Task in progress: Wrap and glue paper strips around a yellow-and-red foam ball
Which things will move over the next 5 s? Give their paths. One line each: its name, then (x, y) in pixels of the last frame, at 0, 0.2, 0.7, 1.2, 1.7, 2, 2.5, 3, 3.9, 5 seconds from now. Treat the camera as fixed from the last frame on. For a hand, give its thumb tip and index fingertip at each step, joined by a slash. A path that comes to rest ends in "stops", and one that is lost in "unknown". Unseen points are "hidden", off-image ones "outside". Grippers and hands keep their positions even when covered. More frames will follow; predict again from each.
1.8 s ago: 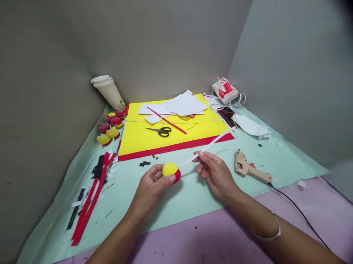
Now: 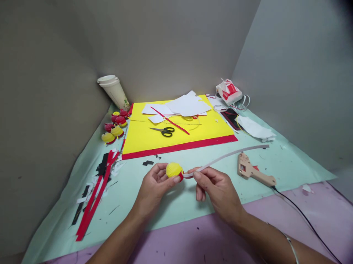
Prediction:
white paper strip: (222, 158) (223, 158) (225, 159) (228, 161) (222, 159) stops
right hand: (193, 172)/(186, 176) (192, 172)/(185, 177) (192, 176)/(187, 183) (192, 176)/(186, 182) (191, 176)/(187, 187) (191, 177)/(188, 188) stops

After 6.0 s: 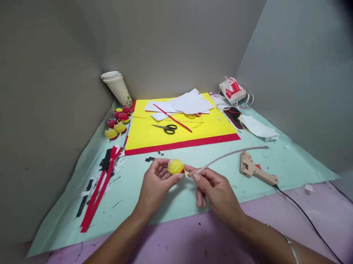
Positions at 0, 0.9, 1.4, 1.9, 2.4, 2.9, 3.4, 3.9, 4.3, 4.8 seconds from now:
white paper strip: (223, 156) (211, 153) (211, 152) (211, 151) (211, 152) (211, 151) (228, 153) (226, 154) (223, 153) (220, 153)
left hand: (184, 173)/(171, 165) (184, 173)/(174, 162) (183, 171)/(177, 160) (182, 172)/(175, 159) (185, 178)/(178, 158) (186, 181)/(180, 163) stops
right hand: (193, 173)/(192, 184) (196, 166)/(195, 177) (200, 162)/(195, 170) (203, 160)/(197, 168) (203, 161)/(199, 171) (202, 163)/(199, 172) (202, 165)/(198, 174) (200, 167)/(200, 179) (198, 167)/(194, 174) (198, 166)/(194, 173)

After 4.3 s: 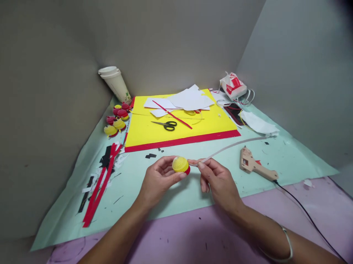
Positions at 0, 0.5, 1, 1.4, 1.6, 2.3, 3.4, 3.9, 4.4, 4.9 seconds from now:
yellow-and-red foam ball: (181, 166) (181, 166) (181, 166) (181, 166) (181, 166) (179, 166) (174, 162) (184, 169) stops
white paper strip: (223, 149) (220, 149) (216, 150) (217, 150) (218, 150) (199, 152) (195, 147) (210, 151) (207, 153) (206, 154)
beige hot glue gun: (254, 164) (254, 164) (254, 164) (254, 164) (254, 164) (254, 164) (260, 159) (225, 179) (220, 181) (219, 181)
left hand: (187, 175)/(179, 160) (188, 174)/(179, 162) (189, 175)/(180, 156) (188, 175)/(180, 156) (189, 175)/(179, 154) (182, 167)/(181, 160) (176, 163)/(176, 156) (191, 173)/(185, 163) stops
right hand: (198, 163)/(194, 170) (198, 162)/(194, 169) (199, 160)/(196, 170) (200, 159)/(196, 168) (200, 159)/(194, 167) (201, 156)/(196, 161) (260, 170)/(256, 157) (219, 192)/(209, 170) (214, 195)/(204, 172) (214, 193)/(203, 179)

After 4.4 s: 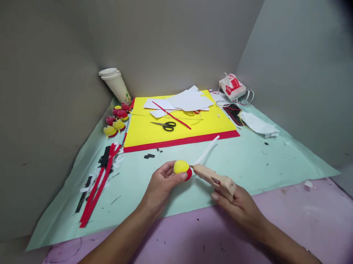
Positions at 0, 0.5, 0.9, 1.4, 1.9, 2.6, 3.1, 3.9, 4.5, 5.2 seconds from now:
beige hot glue gun: (217, 181) (217, 181) (217, 181) (217, 181) (217, 181) (218, 179) (220, 177) (225, 170) (224, 172) (223, 172)
right hand: (212, 195)/(202, 172) (212, 194)/(202, 180) (212, 193)/(202, 178) (212, 193)/(202, 181) (212, 195)/(202, 175) (212, 192)/(201, 169) (214, 189)/(204, 167) (218, 184)/(215, 183) (218, 186)/(213, 185) (218, 187)/(212, 186)

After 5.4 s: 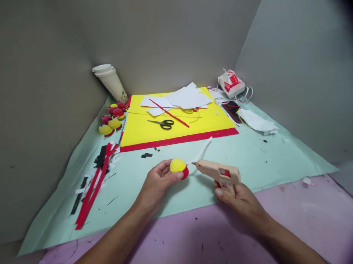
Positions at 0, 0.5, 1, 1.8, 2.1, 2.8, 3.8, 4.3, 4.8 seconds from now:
white paper strip: (200, 153) (198, 154) (198, 154) (196, 153) (194, 153) (195, 152) (206, 153) (212, 155) (219, 156)
beige hot glue gun: (221, 173) (221, 172) (220, 172) (222, 175) (239, 157) (245, 162) stops
right hand: (215, 189)/(206, 174) (214, 187)/(206, 171) (214, 186)/(206, 172) (222, 183)/(215, 174) (238, 167)/(240, 156) (204, 157)/(195, 163) (199, 157)/(195, 164) (195, 163)/(191, 171) (193, 168)/(190, 172)

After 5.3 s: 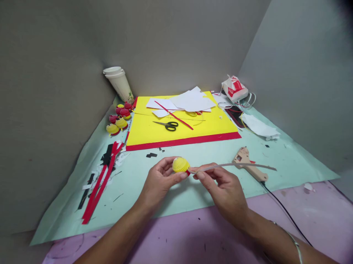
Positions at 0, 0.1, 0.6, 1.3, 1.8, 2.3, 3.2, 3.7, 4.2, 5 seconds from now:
white paper strip: (229, 164) (231, 167) (230, 176) (222, 174) (217, 157) (214, 153) (212, 155) (213, 156) (213, 157) (217, 157)
left hand: (188, 173)/(180, 160) (189, 173)/(181, 160) (189, 173)/(180, 160) (187, 172)/(179, 160) (183, 167)/(180, 157) (184, 168)/(180, 158) (186, 171)/(182, 160) stops
right hand: (198, 173)/(192, 174) (197, 173)/(192, 176) (196, 176)/(190, 176) (195, 175)/(189, 174) (196, 166)/(193, 169) (199, 161)/(197, 167) (200, 162)/(198, 168) (201, 163)/(198, 168) stops

